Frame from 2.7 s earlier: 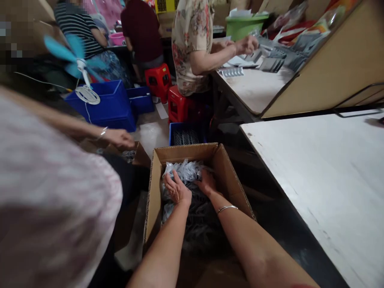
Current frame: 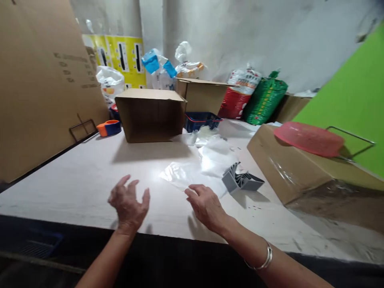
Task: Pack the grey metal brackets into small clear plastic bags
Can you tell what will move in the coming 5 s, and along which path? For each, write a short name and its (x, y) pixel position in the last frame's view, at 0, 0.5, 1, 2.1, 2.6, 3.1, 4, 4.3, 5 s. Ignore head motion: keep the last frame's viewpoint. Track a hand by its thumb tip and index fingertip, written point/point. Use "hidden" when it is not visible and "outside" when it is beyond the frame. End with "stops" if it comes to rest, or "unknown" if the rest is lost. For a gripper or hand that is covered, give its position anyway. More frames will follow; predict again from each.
small clear plastic bag: (179, 174) (179, 174) (180, 177) (191, 178) (190, 195) (190, 192) (200, 192) (200, 198) (176, 199)
left hand: (145, 188)/(139, 182) (205, 194)/(201, 189) (207, 196)/(202, 191) (208, 193)/(203, 186) (205, 190)/(200, 189) (205, 192)/(195, 192) (206, 203)/(199, 188) (203, 197)/(201, 198) (184, 199)/(180, 197)
right hand: (191, 198)/(186, 195) (218, 192)/(215, 186) (217, 185)/(214, 188) (217, 166)/(210, 165) (223, 201)/(216, 196) (226, 189)/(226, 179) (233, 197)/(233, 201) (231, 195)/(226, 190) (246, 186)/(248, 180)

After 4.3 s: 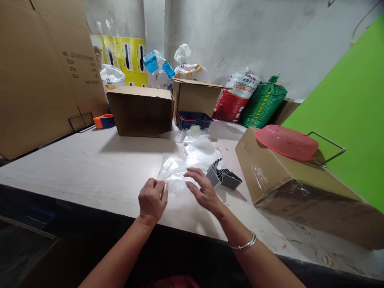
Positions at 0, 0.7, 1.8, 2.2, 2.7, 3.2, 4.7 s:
small clear plastic bag: (178, 192) (159, 191) (175, 203) (181, 208) (175, 195) (164, 193) (157, 197)
grey metal bracket: hidden (215, 175) (195, 204) (186, 209) (178, 196) (164, 194) (158, 197)
left hand: (164, 185)/(165, 187) (150, 187)/(149, 186) (163, 191)/(162, 193) (169, 195)/(167, 200) (177, 192)/(174, 201) (160, 192)/(155, 192) (146, 191)/(143, 200)
right hand: (185, 184)/(183, 180) (212, 181)/(214, 176) (205, 197)/(201, 198) (192, 197)/(190, 201) (187, 186)/(184, 184) (178, 189)/(179, 190) (173, 189)/(172, 194)

